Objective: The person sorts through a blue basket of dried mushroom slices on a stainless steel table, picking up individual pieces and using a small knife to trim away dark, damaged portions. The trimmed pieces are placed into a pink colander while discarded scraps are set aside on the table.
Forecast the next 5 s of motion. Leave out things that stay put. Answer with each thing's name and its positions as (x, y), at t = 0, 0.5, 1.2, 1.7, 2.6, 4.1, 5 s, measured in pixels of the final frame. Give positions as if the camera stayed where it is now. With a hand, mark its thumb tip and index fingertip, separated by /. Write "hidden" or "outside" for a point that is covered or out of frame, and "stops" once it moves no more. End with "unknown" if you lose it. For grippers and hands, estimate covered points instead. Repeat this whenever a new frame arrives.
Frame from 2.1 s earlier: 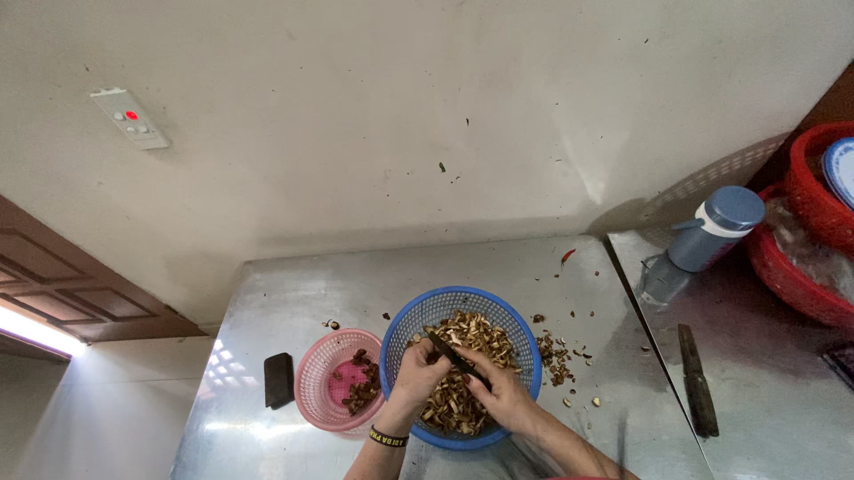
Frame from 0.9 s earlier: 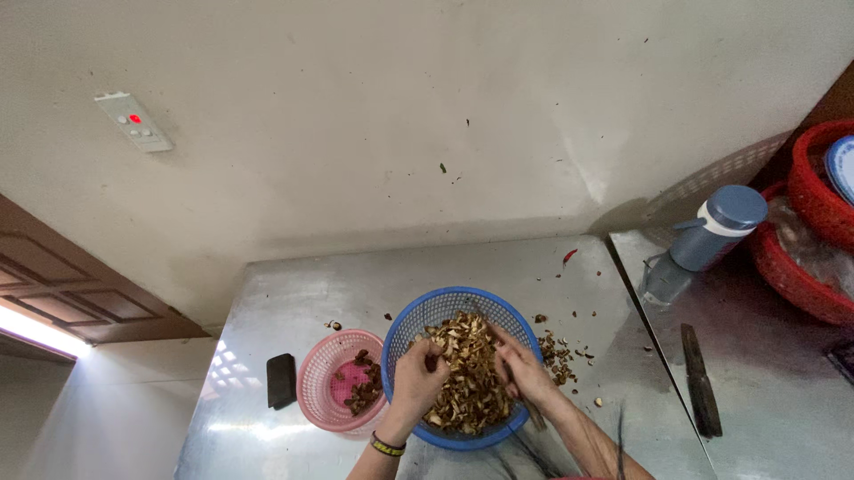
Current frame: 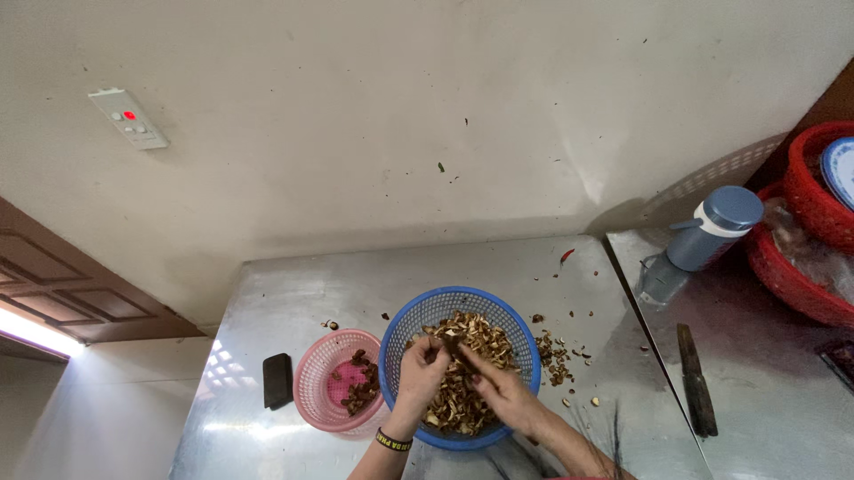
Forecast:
small dark-bladed knife: (483, 379) (487, 382) (489, 384) (477, 376) (484, 382) (475, 374) (465, 370)
left hand: (444, 351)/(446, 349) (449, 360)/(447, 359) (453, 366)/(449, 365) (452, 356)/(450, 356) (432, 332)/(434, 333) (445, 352)/(445, 348) (438, 352)/(435, 349)
right hand: (480, 377)/(468, 342) (482, 365)/(472, 338) (483, 367)/(471, 341) (475, 378)/(460, 342) (482, 359)/(467, 333) (468, 376)/(456, 343) (460, 368)/(448, 340)

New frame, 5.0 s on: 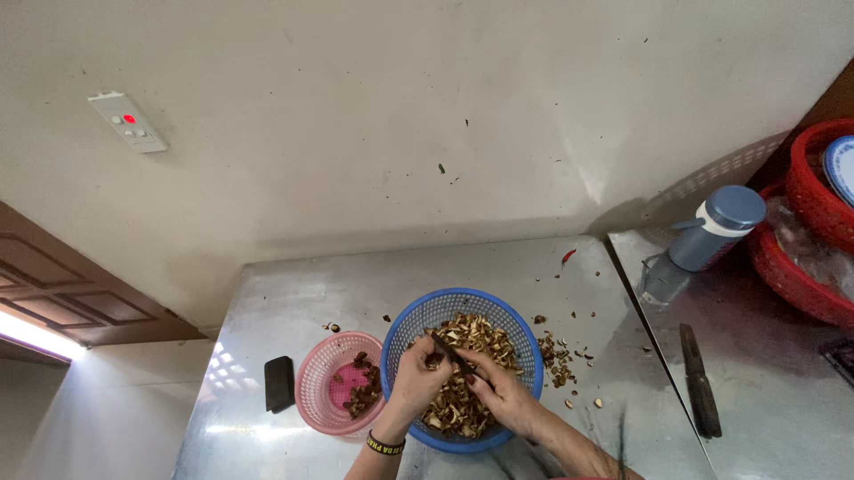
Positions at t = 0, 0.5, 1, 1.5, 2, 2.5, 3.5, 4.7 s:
small dark-bladed knife: (476, 379) (487, 382) (486, 382) (513, 376) (484, 382) (519, 386) (518, 379) (571, 444)
dark brown mushroom piece: (438, 355) (443, 349) (438, 359) (432, 354) (441, 359) (450, 368) hidden hidden
left hand: (448, 360)/(446, 357) (445, 354)/(444, 352) (450, 360)/(454, 354) (442, 358)/(443, 356) (448, 369)/(446, 364) (459, 369)/(455, 366) (363, 368)/(356, 362) (540, 399)/(546, 390)
right hand: (472, 377)/(459, 348) (486, 372)/(471, 338) (472, 384)/(462, 357) (497, 362)/(489, 331) (479, 374)/(465, 351) (508, 360)/(495, 336) (502, 362)/(491, 341) (561, 441)/(558, 397)

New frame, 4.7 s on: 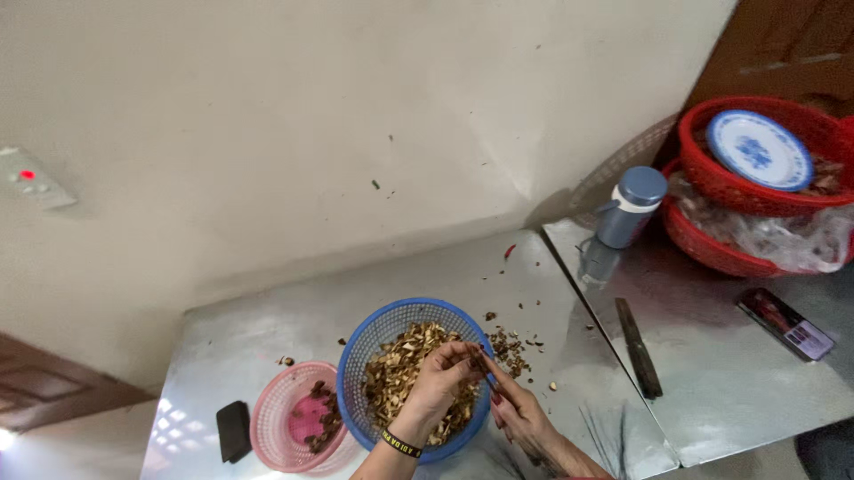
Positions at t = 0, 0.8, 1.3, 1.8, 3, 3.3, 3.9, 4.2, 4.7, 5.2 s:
small dark-bladed knife: (504, 399) (549, 425) (553, 441) (531, 426) (495, 402) (520, 404) (488, 401) (498, 399) (478, 388) (485, 404)
dark brown mushroom piece: (474, 355) (493, 385) (502, 401) (496, 385) (464, 364) (467, 367) (453, 374) (467, 364) (448, 357) (458, 367)
left hand: (468, 361)/(473, 351) (508, 393)/(516, 384) (510, 410)/(516, 400) (494, 393)/(498, 384) (466, 369)/(472, 365) (461, 365)/(475, 363) (465, 375)/(472, 372) (463, 361)/(473, 370) (456, 358)/(454, 354) (456, 376)/(458, 370)
right hand: (493, 397)/(488, 357) (537, 428)/(527, 380) (543, 447)/(533, 392) (522, 398)/(513, 374) (489, 389)/(484, 360) (517, 385)/(510, 353) (477, 397)/(472, 357) (493, 375)/(477, 369) (468, 383)/(471, 347) (477, 381)/(472, 363)

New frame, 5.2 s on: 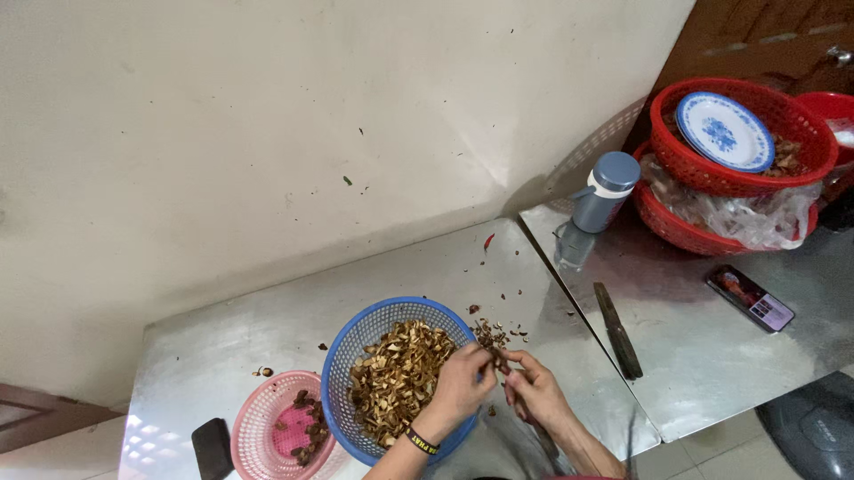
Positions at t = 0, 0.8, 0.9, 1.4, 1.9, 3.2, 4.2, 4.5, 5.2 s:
small dark-bladed knife: (518, 392) (477, 405) (468, 406) (417, 389) (436, 399) (441, 385) (430, 389) (426, 389) (467, 378)
dark brown mushroom piece: (491, 359) (439, 358) (429, 355) (389, 363) (388, 371) (375, 370) (378, 369) (384, 375) hidden
left hand: (491, 368)/(492, 361) (431, 355)/(449, 348) (419, 358)/(439, 349) (386, 366)/(397, 349) (389, 372)/(393, 367) (384, 370)/(387, 366) (387, 369)/(390, 369) (395, 369)/(398, 371) (393, 376)/(394, 369)
right hand: (508, 370)/(499, 352) (471, 395)/(460, 359) (453, 397)/(442, 359) (403, 389)/(394, 355) (423, 372)/(405, 355) (423, 374)/(407, 341) (418, 383)/(402, 350) (414, 389)/(397, 359) (451, 359)/(437, 343)

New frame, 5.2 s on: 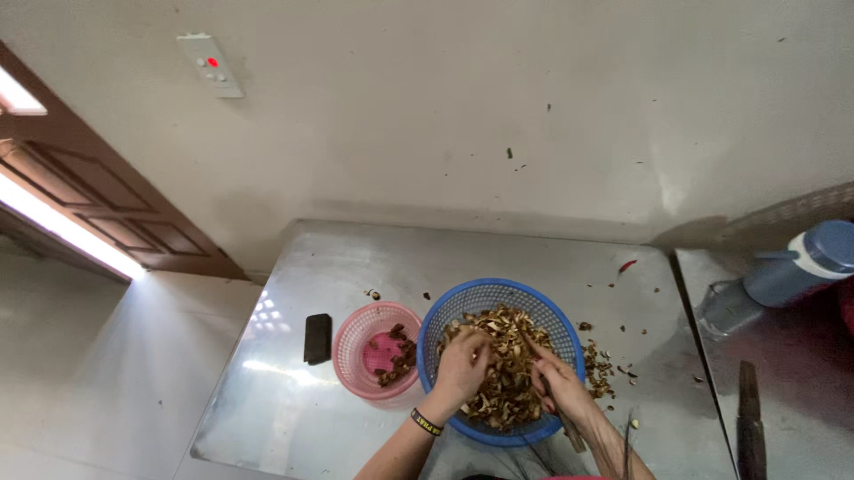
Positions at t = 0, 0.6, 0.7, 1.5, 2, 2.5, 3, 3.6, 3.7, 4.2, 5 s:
small dark-bladed knife: (548, 383) (523, 375) (512, 380) (507, 380) (509, 375) (505, 375) (513, 371) (523, 361) (532, 355) (504, 364) (503, 363)
dark brown mushroom piece: hidden (389, 315) (407, 316) (465, 336) (465, 349) (458, 343) (466, 335) (470, 333) stops
left hand: (485, 346)/(488, 340) (393, 313)/(396, 310) (407, 319)/(413, 314) (474, 347)/(480, 336) (480, 353)/(478, 343) (474, 349)/(477, 339) (475, 341)/(481, 337) (469, 335)/(479, 331) (465, 331)/(477, 328) (471, 330)/(480, 326) (477, 328)/(484, 324)
right hand: (541, 358)/(530, 337) (526, 360)/(509, 359) (512, 361)/(496, 347) (498, 380)/(490, 338) (499, 378)/(492, 338) (497, 379)/(490, 337) (507, 369)/(500, 332) (520, 348)/(512, 320) (526, 347)/(522, 318) (494, 365)/(491, 326) (492, 365)/(495, 324)

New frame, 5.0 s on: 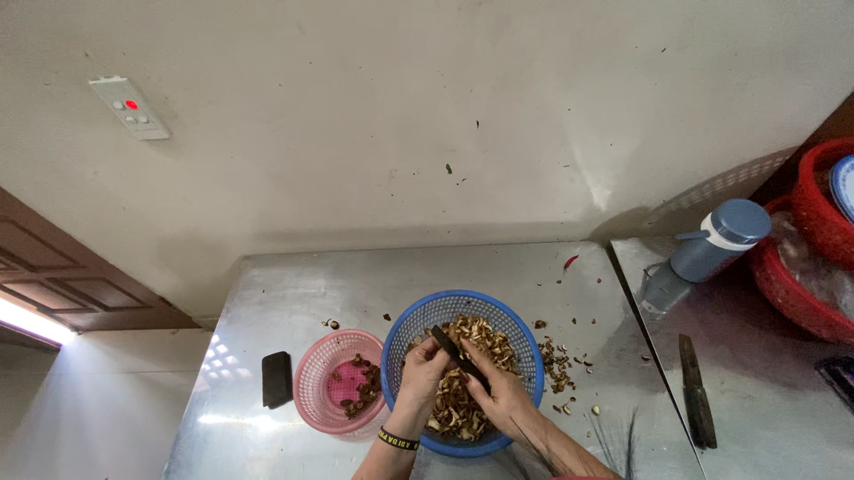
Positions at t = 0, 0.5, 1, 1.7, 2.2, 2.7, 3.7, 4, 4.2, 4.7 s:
small dark-bladed knife: (479, 377) (506, 361) (480, 359) (483, 370) (499, 365) (487, 370) (511, 364) (483, 371) stops
right hand: (468, 381)/(466, 339) (494, 351)/(488, 321) (475, 357)/(468, 326) (472, 370)/(464, 335) (492, 351)/(481, 330) (478, 366)/(471, 337) (497, 351)/(487, 330) (473, 373)/(469, 338) (480, 360)/(473, 339) (471, 366)/(466, 334)

